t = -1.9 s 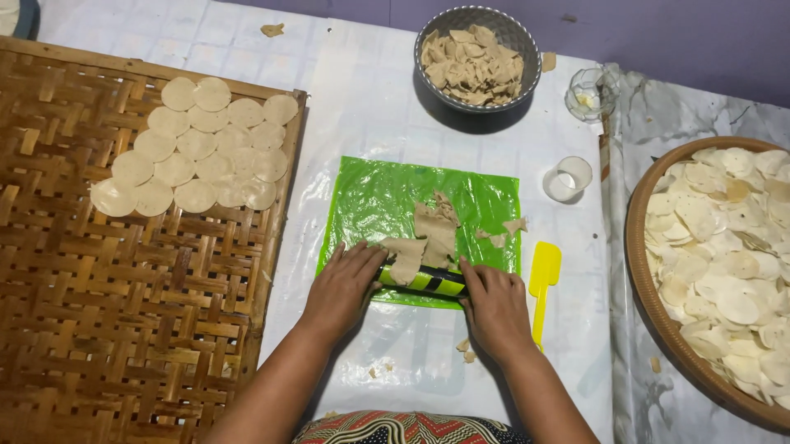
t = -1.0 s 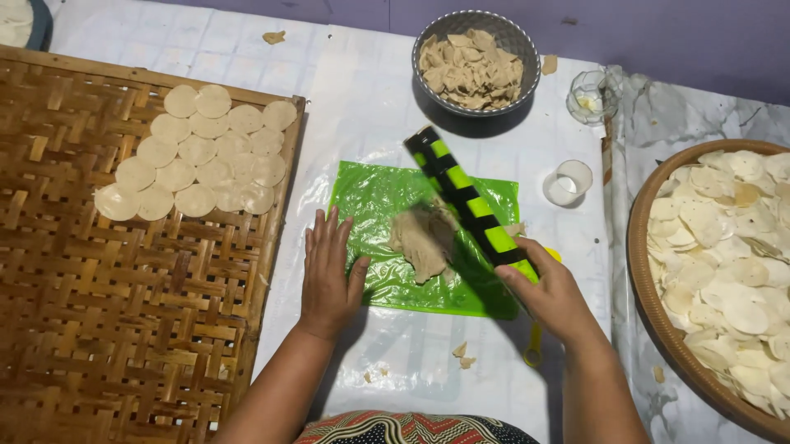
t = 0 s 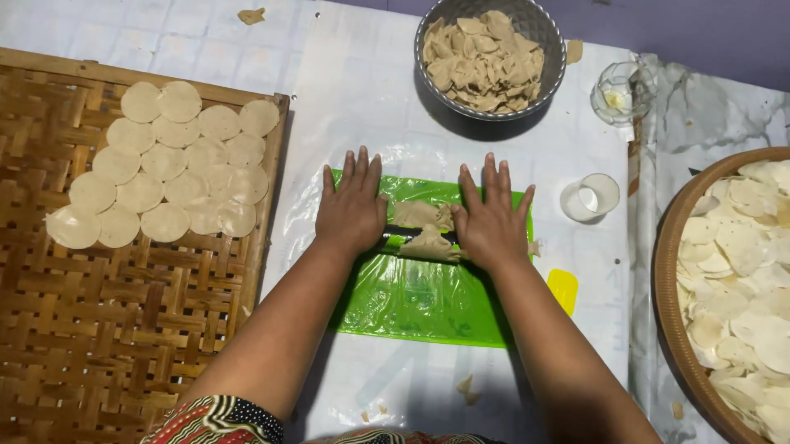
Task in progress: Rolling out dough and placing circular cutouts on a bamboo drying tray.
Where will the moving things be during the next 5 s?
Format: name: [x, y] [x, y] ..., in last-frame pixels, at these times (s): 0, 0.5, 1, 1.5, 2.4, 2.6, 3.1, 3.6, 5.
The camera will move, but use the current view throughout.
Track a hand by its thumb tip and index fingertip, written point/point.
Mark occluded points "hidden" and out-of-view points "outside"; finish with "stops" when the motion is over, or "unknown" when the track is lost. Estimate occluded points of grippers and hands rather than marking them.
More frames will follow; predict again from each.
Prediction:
green and black striped rolling pin: [417, 242] [413, 285] [433, 246] [425, 198] [428, 260] [430, 237] [433, 180] [435, 173] [417, 251]
beige dough sheet: [423, 231] [424, 250] [430, 247] stops
left hand: [383, 196]/[376, 162] [376, 289]/[368, 252] [376, 262]/[385, 225] [394, 162]/[387, 144] [399, 268]/[385, 223] [399, 223]/[388, 190] [399, 99]/[387, 75] [405, 192]/[391, 152] [424, 226]/[434, 214]
right hand: [456, 203]/[463, 171] [446, 296]/[469, 256] [491, 282]/[485, 245] [455, 175]/[474, 170] [455, 285]/[480, 247] [456, 237]/[483, 210] [477, 126]/[492, 126] [463, 196]/[488, 160] [456, 284]/[454, 244]

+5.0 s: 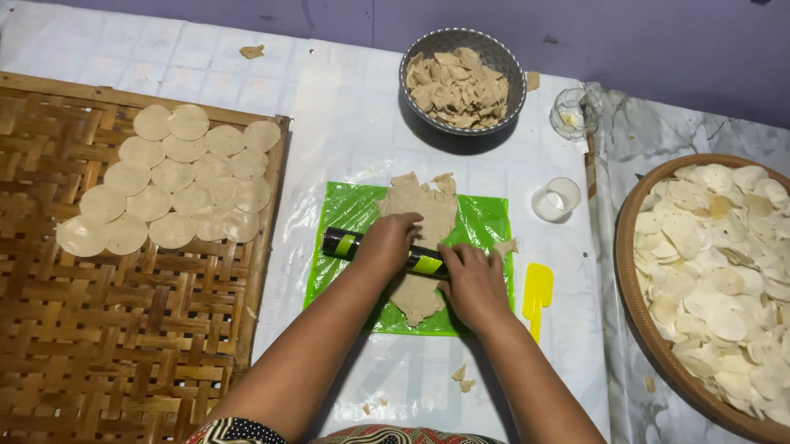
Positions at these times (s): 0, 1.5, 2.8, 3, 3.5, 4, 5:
green and black striped rolling pin: [407, 258] [415, 212] [421, 274] [422, 266] [414, 301] [411, 336] [422, 296]
left hand: [412, 234]/[420, 223] [390, 155]/[372, 135] [404, 276]/[387, 239] [403, 209]/[374, 181] [381, 294]/[378, 259] [367, 344]/[369, 311] [392, 263]/[381, 230]
right hand: [444, 286]/[440, 249] [442, 172]/[461, 158] [447, 280]/[456, 249] [454, 215]/[468, 200] [443, 290]/[468, 257] [451, 351]/[462, 318] [450, 260]/[462, 236]

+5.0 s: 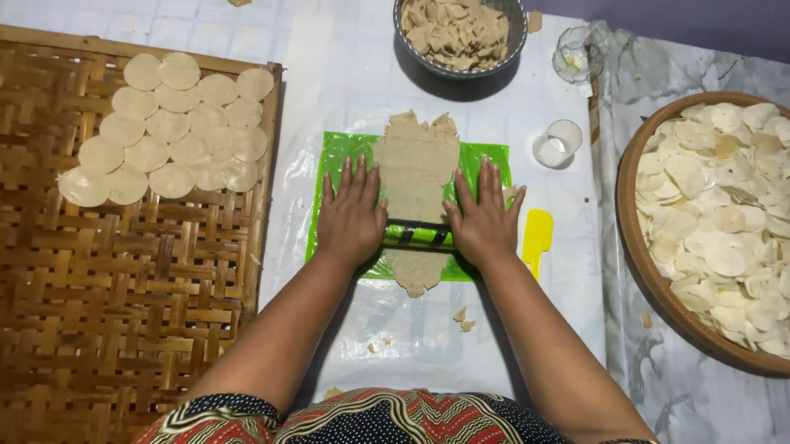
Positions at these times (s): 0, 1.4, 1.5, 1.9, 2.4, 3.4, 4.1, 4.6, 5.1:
green and black striped rolling pin: [417, 236] [405, 196] [405, 197] [402, 148] [398, 165] [405, 119] [405, 183] [401, 183] [407, 204]
left hand: [385, 201]/[374, 169] [367, 199]/[364, 171] [370, 183]/[363, 158] [366, 95]/[358, 73] [366, 136]/[358, 114] [371, 76]/[356, 68] [371, 151]/[365, 132] [366, 166]/[358, 144] [383, 150]/[366, 123]
right hand: [446, 199]/[458, 176] [436, 214]/[447, 185] [427, 194]/[448, 171] [432, 103]/[452, 90] [423, 152]/[448, 133] [427, 97]/[449, 89] [429, 184]/[445, 161] [422, 193]/[443, 162] [435, 158]/[451, 138]

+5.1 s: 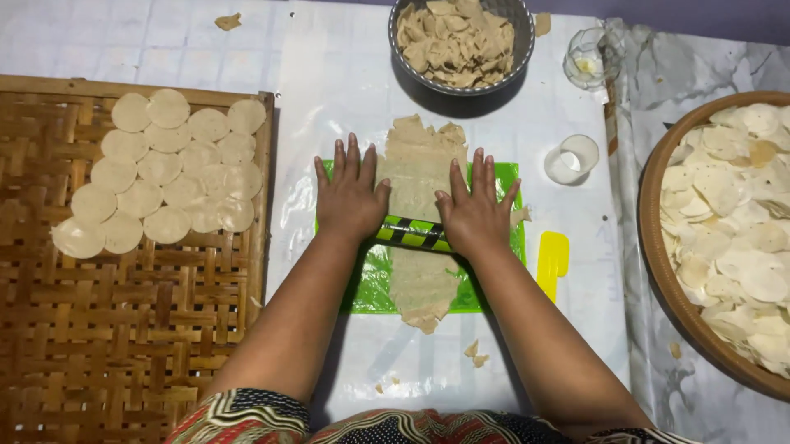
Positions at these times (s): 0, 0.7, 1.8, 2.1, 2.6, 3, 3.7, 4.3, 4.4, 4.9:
green and black striped rolling pin: [411, 233] [401, 296] [417, 257] [349, 225] [344, 224] [346, 223] [341, 224] [341, 226] [345, 233] [341, 236]
yellow plastic spatula: [551, 271] [551, 271] [573, 271] [462, 181] [435, 147] [502, 146] [446, 90] [442, 179] [449, 194] [450, 198]
small beige dough piece: hidden hidden hidden hidden [423, 127] [423, 127] [413, 122] [418, 216] [420, 229] [421, 234]
left hand: [385, 180]/[367, 151] [362, 321]/[358, 281] [377, 301]/[364, 269] [355, 260]/[349, 258] [347, 257]/[344, 253] [348, 257]/[345, 251] [342, 261]/[343, 251] [343, 262]/[347, 260] [343, 266]/[348, 263] [340, 270]/[347, 267]
right hand: [439, 187]/[455, 163] [425, 328]/[438, 283] [569, 297]/[576, 285] [480, 194]/[478, 190] [439, 155]/[445, 154] [513, 156]/[512, 152] [445, 126]/[453, 102] [443, 211]/[437, 197] [450, 215]/[447, 203] [443, 223]/[459, 207]

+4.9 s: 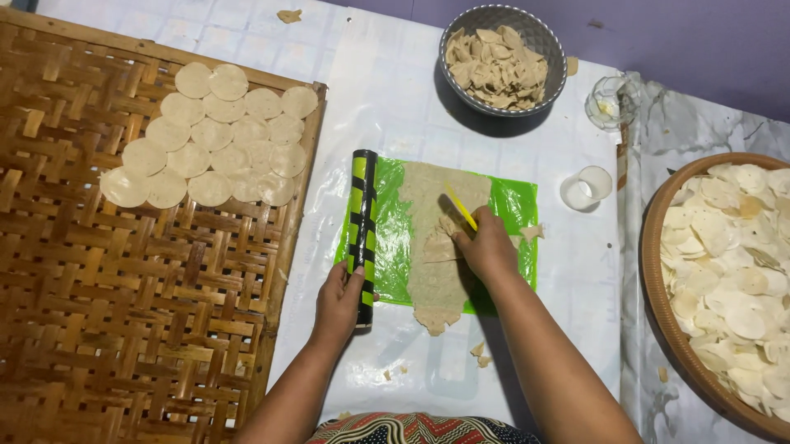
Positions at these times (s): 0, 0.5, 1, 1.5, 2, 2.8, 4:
green and black striped rolling pin: [362, 237] [361, 238] [352, 237] [426, 273] [418, 269] [411, 243] [410, 288]
yellow plastic spatula: [464, 215] [464, 210] [424, 235] [548, 280] [565, 299] stops
small beige dough piece: [443, 242] [443, 242] [404, 276] [404, 266] [404, 266] [404, 266] hidden
left hand: [358, 268]/[362, 267] [356, 269]/[360, 267] [351, 272]/[350, 263] [377, 305]/[380, 264] [399, 261]/[396, 235] [390, 209]/[383, 188] [352, 291]/[370, 266]
right hand: [457, 237]/[473, 223] [455, 240]/[464, 220] [417, 262]/[422, 238] [522, 274]/[535, 250] [437, 264]/[451, 238] [431, 221]/[450, 198] [458, 313]/[458, 281]

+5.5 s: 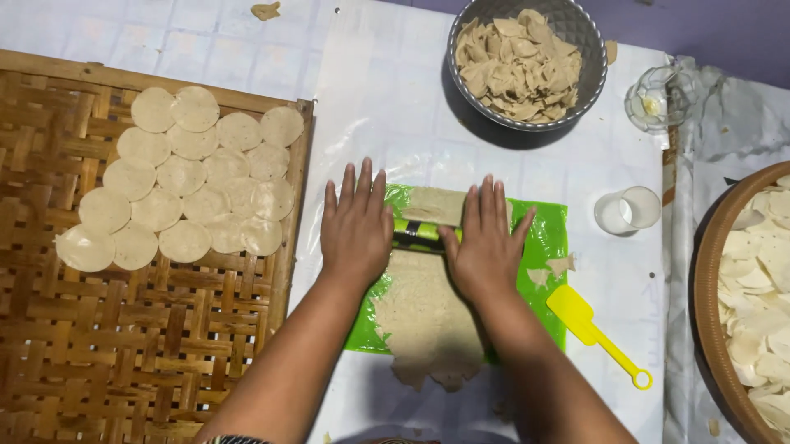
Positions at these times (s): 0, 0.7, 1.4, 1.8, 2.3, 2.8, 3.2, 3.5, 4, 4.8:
green and black striped rolling pin: [422, 236] [423, 216] [437, 202] [444, 293] [432, 324] [431, 365] [442, 407] [433, 411] [427, 412] [429, 433]
yellow plastic spatula: [594, 334] [594, 334] [594, 334] [594, 334] [594, 334] [594, 334] [574, 327] [491, 364] [441, 361] [442, 369]
left hand: [390, 208]/[380, 175] [385, 161]/[375, 130] [399, 228]/[395, 190] [424, 262]/[403, 222] [403, 303]/[398, 263] [373, 381]/[390, 344] [377, 403]/[390, 377] [380, 411]/[389, 387] [381, 413]/[389, 387] [378, 427]/[385, 400]
right hand: [442, 221]/[471, 191] [458, 189]/[472, 168] [471, 235]/[478, 188] [473, 257]/[489, 224] [464, 306]/[479, 271] [468, 388]/[474, 347] [587, 356]/[592, 323] [516, 374]/[510, 367] [464, 365]/[469, 367] [460, 372]/[455, 360]

